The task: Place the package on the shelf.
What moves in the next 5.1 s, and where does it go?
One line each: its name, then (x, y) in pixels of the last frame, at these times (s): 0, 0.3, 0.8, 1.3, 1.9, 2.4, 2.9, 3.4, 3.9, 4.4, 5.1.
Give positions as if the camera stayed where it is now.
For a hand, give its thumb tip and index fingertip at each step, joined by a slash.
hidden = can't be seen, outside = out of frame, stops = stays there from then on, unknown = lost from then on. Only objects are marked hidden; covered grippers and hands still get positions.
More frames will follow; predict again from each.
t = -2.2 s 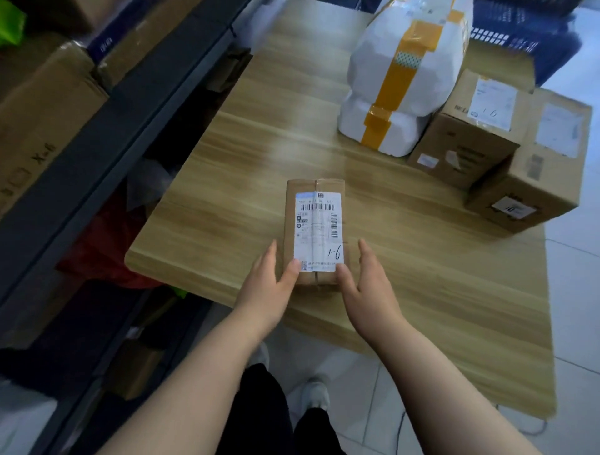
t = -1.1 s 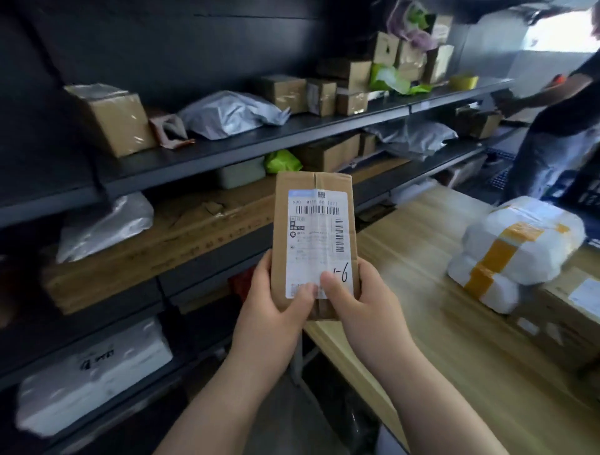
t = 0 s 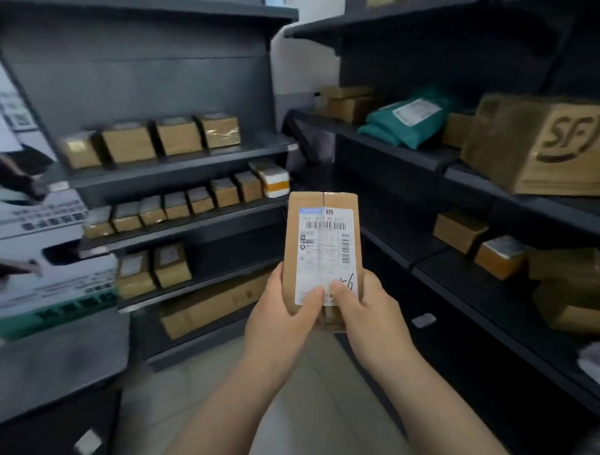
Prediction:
small narrow cardboard box with blue-and-white label: (323, 257) (298, 212) (310, 181) (258, 150) (251, 119) (260, 114) (256, 104) (248, 113) (243, 117) (246, 124) (246, 124)
left hand: (320, 288)/(301, 255) (297, 233)/(282, 214) (309, 194)/(297, 182) (255, 156)/(242, 152) (239, 129)/(239, 129) (250, 119)/(245, 118) (255, 109)/(243, 99) (262, 111)/(253, 108) (258, 110)/(251, 105) (255, 118)/(249, 114) (277, 142)/(289, 136)
right hand: (336, 277)/(342, 260) (310, 227)/(311, 221) (320, 188)/(317, 185) (266, 156)/(262, 150) (262, 121)/(264, 117) (269, 115)/(269, 111) (265, 113)/(269, 98) (260, 118)/(260, 108) (257, 118)/(256, 106) (257, 120)/(262, 110) (282, 145)/(302, 140)

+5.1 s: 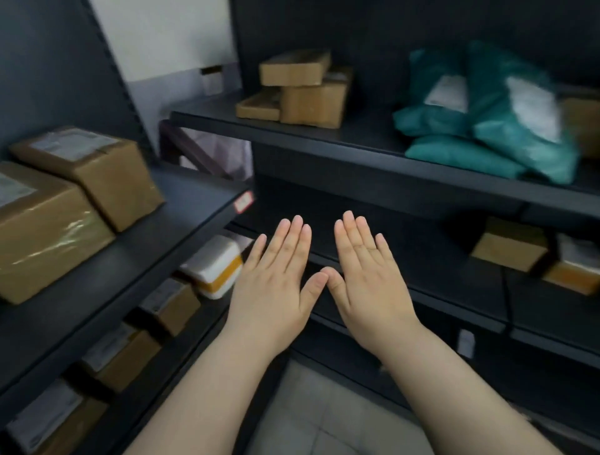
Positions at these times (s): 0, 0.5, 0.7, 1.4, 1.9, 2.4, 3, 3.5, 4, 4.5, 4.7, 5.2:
left hand: (323, 268)/(305, 220) outside unknown
right hand: (327, 264)/(341, 220) outside unknown

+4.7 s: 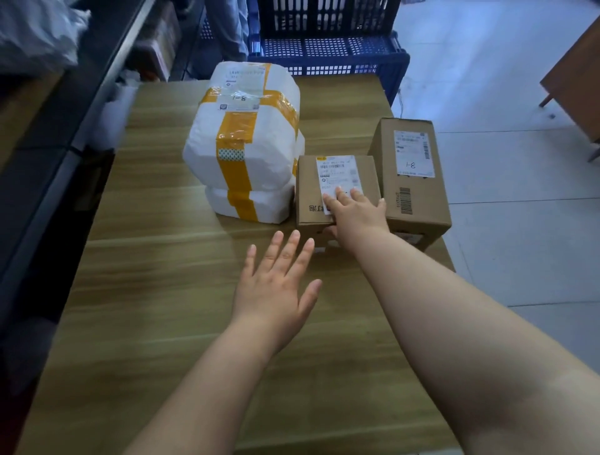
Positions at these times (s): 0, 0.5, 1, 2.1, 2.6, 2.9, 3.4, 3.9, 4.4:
square cardboard box with yellow-cornered label: (337, 199) (339, 269) (356, 331) (384, 301) outside hidden hidden hidden hidden
left hand: (316, 279)/(310, 229) (355, 362)/(337, 310) (372, 442)/(344, 377) (385, 416)/(320, 329) unknown
right hand: (326, 223)/(325, 187) (344, 322)/(331, 275) (362, 413)/(353, 352) (463, 383)/(479, 335) unknown

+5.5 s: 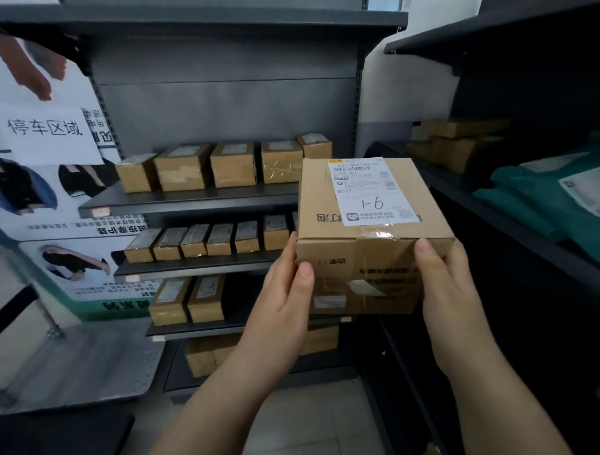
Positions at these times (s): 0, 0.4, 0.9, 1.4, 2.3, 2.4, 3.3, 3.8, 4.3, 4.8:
square cardboard box with yellow-cornered label: (369, 233) (373, 183) (360, 149) (362, 151) (359, 140) (357, 140) (344, 140) (338, 142) (338, 142) hidden
left hand: (305, 263)/(299, 221) (340, 214)/(330, 193) (339, 176)/(330, 159) (342, 169)/(338, 157) (361, 149)/(357, 138) (360, 151)/(353, 144) (346, 146)/(339, 138) (329, 160)/(328, 150) (348, 186)/(357, 165) (496, 417)/(562, 401)
right hand: (418, 240)/(418, 217) (403, 179)/(404, 171) (382, 145)/(388, 144) (388, 145)/(395, 145) (373, 134)/(378, 140) (369, 132)/(374, 140) (357, 131)/(363, 138) (334, 144)/(344, 135) (345, 179)/(365, 170) (489, 404)/(564, 424)

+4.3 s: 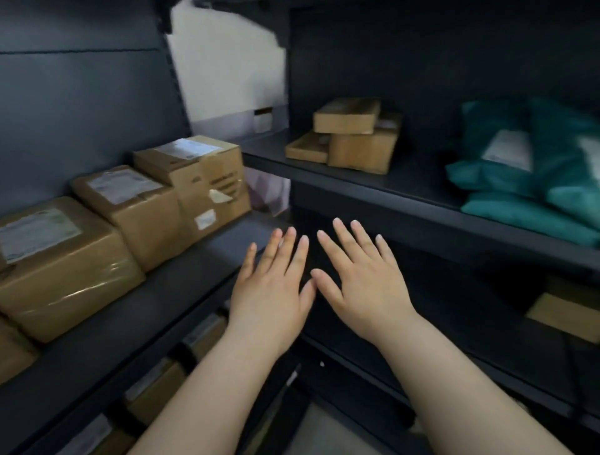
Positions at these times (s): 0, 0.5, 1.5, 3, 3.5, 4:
left hand: (315, 271)/(304, 225) outside unknown
right hand: (317, 268)/(319, 227) outside unknown

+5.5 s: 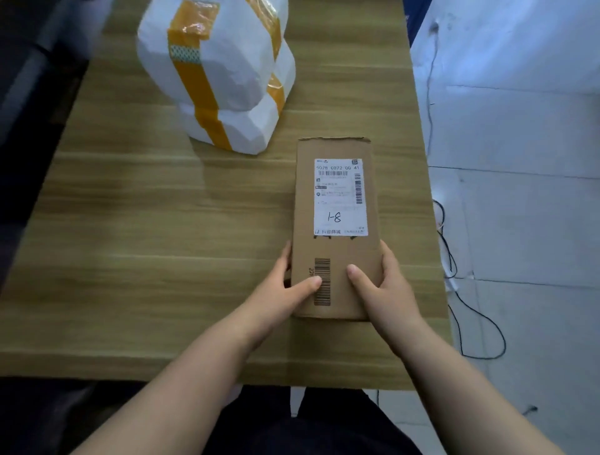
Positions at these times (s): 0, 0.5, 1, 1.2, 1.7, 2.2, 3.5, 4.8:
long cardboard box marked 1-8: (336, 228) (196, 290) outside outside hidden hidden hidden hidden
left hand: (320, 279)/(297, 239) (217, 406)/(151, 365) outside unknown
right hand: (343, 266)/(369, 239) (260, 362)/(254, 301) outside outside unknown

